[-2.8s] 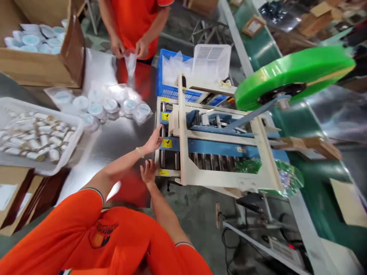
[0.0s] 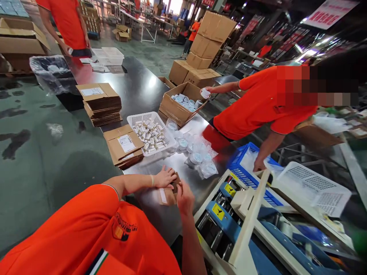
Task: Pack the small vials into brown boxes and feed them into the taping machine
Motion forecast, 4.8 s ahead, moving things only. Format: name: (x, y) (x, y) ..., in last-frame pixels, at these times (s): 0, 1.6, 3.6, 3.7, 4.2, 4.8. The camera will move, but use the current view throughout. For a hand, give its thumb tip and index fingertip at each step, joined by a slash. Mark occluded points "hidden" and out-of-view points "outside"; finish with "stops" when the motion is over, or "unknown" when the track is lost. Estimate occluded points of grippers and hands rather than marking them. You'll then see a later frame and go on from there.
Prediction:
small brown cardboard box: (169, 192) (172, 176) (172, 186) (173, 188) (175, 190) (172, 187)
left hand: (174, 188)/(174, 180) (159, 182)/(167, 170) (171, 198)/(167, 195) (170, 198)/(167, 194) (170, 187)/(173, 185) (168, 180)/(169, 176)
right hand: (177, 183)/(180, 178) (203, 167)/(206, 167) unknown

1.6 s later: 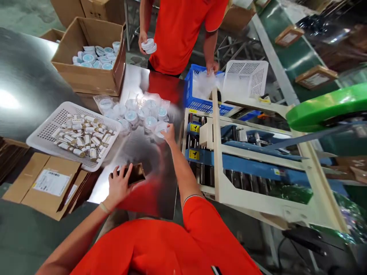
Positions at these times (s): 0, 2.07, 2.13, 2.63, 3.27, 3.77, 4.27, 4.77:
small brown cardboard box: (134, 174) (147, 173) (148, 175) (148, 177) (142, 177) (155, 152) hidden hidden
small brown cardboard box: (45, 182) (45, 182) (45, 182) (45, 182) (45, 182) (45, 182) (45, 182) (51, 178)
left hand: (131, 181)/(130, 163) (151, 184)/(147, 182) (151, 184)/(147, 182) (142, 181)/(144, 174) (135, 177)/(137, 167) (151, 162)/(147, 146) (200, 151)/(202, 134) (34, 163)/(22, 164)

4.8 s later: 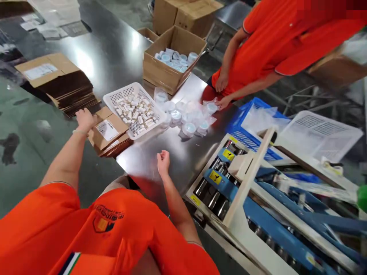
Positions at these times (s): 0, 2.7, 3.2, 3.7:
small brown cardboard box: (106, 128) (162, 156) (150, 152) (150, 153)
bagged round white containers: hidden hidden (184, 137) (177, 132)
left hand: (105, 112)/(97, 109) (163, 161)/(165, 149) (146, 155)/(145, 140) (145, 157)/(148, 142)
right hand: (159, 154)/(161, 152) (156, 165)/(165, 150) (156, 152)/(158, 150) (181, 128)/(183, 130)

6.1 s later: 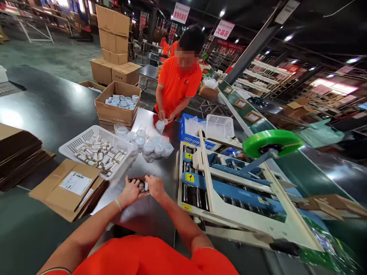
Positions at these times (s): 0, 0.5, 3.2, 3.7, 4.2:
small brown cardboard box: (68, 186) (68, 186) (104, 184) (144, 192) (154, 193)
left hand: (143, 193)/(142, 189) (136, 187)/(136, 179) (87, 177)/(76, 171) (136, 185)/(128, 194) (159, 179)/(159, 179)
right hand: (150, 180)/(148, 181) (144, 191)/(144, 192) (124, 175)/(128, 173) (155, 190)/(150, 184) (146, 193)/(141, 196)

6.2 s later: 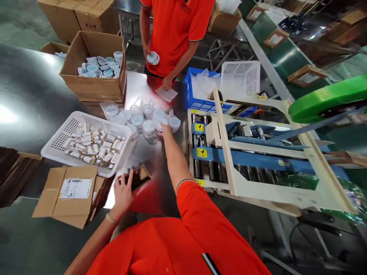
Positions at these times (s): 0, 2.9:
small brown cardboard box: (137, 178) (151, 178)
bagged round white containers: (159, 127) (150, 180)
left hand: (133, 187)/(132, 171) (147, 181)/(144, 171)
right hand: (159, 120)/(160, 125) (162, 183)/(161, 186)

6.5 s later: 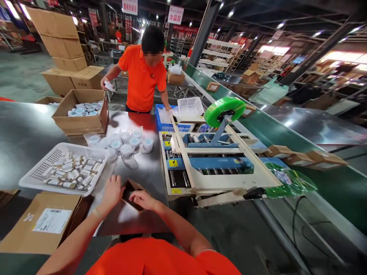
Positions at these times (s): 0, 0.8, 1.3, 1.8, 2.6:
small brown cardboard box: (132, 194) (130, 189) (118, 188) (122, 189) (121, 195)
bagged round white containers: hidden hidden (126, 149) (125, 164) (122, 193)
left hand: (127, 188)/(129, 184) (131, 187)/(125, 176) (120, 197)/(110, 182) (117, 204)/(117, 184) (124, 197)/(123, 190)
right hand: (130, 202)/(130, 203) (128, 205)/(134, 184) (128, 177)/(129, 184) unknown

